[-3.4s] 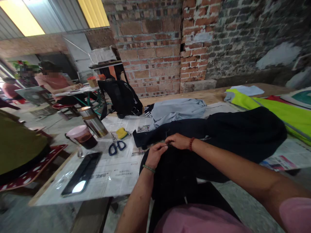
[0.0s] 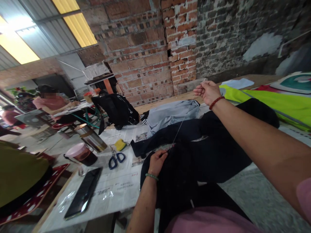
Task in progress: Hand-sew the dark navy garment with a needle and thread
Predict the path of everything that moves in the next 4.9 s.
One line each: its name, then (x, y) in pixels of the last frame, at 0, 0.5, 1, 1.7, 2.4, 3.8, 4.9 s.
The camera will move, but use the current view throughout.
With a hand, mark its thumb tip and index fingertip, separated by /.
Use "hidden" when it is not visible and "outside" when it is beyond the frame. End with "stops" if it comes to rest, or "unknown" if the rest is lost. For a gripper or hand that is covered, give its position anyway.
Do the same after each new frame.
dark navy garment: (206, 142) (208, 142) (211, 139) (211, 139) (212, 139) (211, 145) (209, 140)
left hand: (168, 154)/(169, 153) (167, 154)/(168, 152) (161, 151)/(160, 151) (157, 167)/(151, 161) unknown
right hand: (202, 83)/(203, 83) (169, 144)/(168, 147) (188, 133)/(185, 133) (185, 138)/(182, 137) (186, 138)/(183, 137) (180, 157)/(177, 159) (177, 138)/(173, 136)

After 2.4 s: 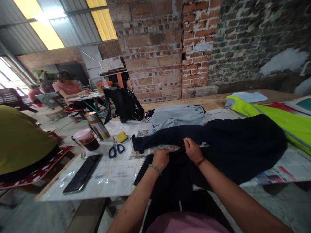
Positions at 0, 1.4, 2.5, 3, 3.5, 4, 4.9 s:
right hand: (185, 142)/(183, 140) (176, 158)/(173, 160) (177, 140)/(173, 138) (172, 151)/(170, 150) (173, 148)/(172, 150) (173, 147)/(171, 152) (176, 148)/(178, 151)

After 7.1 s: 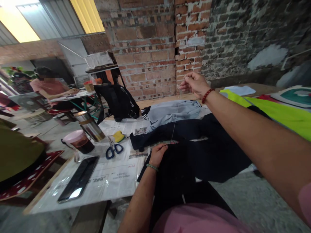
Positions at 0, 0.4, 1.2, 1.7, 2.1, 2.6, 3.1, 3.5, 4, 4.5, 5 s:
dark navy garment: (207, 145) (206, 144) (212, 136) (211, 137) (212, 137) (211, 137) (212, 138) (211, 141) (209, 143) stops
left hand: (168, 147)/(170, 146) (169, 146)/(170, 148) (168, 147)/(169, 147) (169, 147)/(170, 148) (170, 147)/(170, 147) (169, 147)/(170, 147) (170, 147)/(172, 147) (170, 146)/(171, 146) (169, 146)/(169, 150) (168, 146)/(168, 152) (169, 148)/(168, 153)
right hand: (185, 77)/(185, 77) (193, 71)/(191, 73) (175, 141)/(170, 144) (173, 143)/(169, 148) (174, 143)/(170, 146) (175, 141)/(171, 145) (174, 144)/(170, 147) (172, 144)/(164, 140) (170, 152)/(169, 149) stops

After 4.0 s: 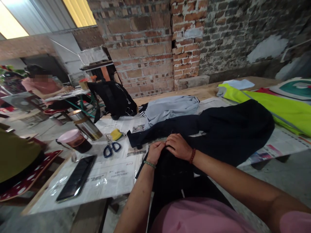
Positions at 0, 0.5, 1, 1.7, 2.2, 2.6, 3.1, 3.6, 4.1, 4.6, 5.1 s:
dark navy garment: (206, 139) (206, 139) (205, 140) (198, 151) (204, 141) (204, 140) (209, 137) (206, 136) (206, 136) (195, 144) (203, 140)
sewing needle with thread: hidden hidden hidden (168, 129) (174, 117) (177, 114) hidden hidden hidden (199, 136) (184, 155)
right hand: (167, 149)/(166, 147) (166, 147)/(165, 147) (168, 147)/(165, 148) (170, 119)/(171, 118) (181, 88)/(182, 88) (190, 72)/(191, 73) (173, 126)/(170, 126) (180, 131)/(177, 131) (180, 130)/(178, 130) (223, 126)/(222, 126) unknown

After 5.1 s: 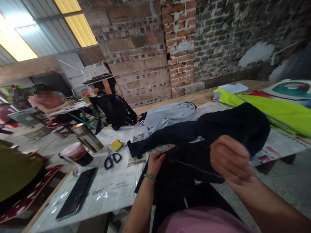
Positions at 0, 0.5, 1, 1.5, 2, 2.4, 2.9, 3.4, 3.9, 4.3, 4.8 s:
sewing needle with thread: (183, 163) (176, 174) (176, 177) (176, 177) (175, 174) (174, 171) (174, 170) (175, 165) (173, 154) (182, 136) (194, 129)
left hand: (165, 155)/(166, 154) (164, 155)/(165, 153) (166, 156)/(167, 154) (167, 159)/(170, 157) (165, 158)/(170, 156) (165, 157)/(171, 155) (166, 157)/(169, 151) (168, 155)/(170, 156) (165, 154)/(162, 162) stops

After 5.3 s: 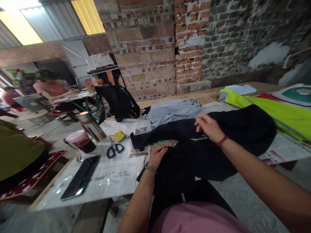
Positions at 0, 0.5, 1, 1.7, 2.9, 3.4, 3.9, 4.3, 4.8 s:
dark navy garment: (205, 146) (210, 140) (208, 141) (208, 142) (207, 142) (207, 142) (199, 154) (206, 145) (207, 144)
sewing needle with thread: (187, 139) hidden hidden hidden hidden (173, 146) (180, 138) (194, 132) (199, 130)
right hand: (197, 121)/(195, 119) (176, 145)/(171, 148) (174, 148)/(169, 150) (177, 140)/(172, 139) (170, 145)/(169, 146) (173, 139)/(172, 141) (194, 124)/(193, 121) (221, 116)/(223, 114) (231, 114)/(233, 111)

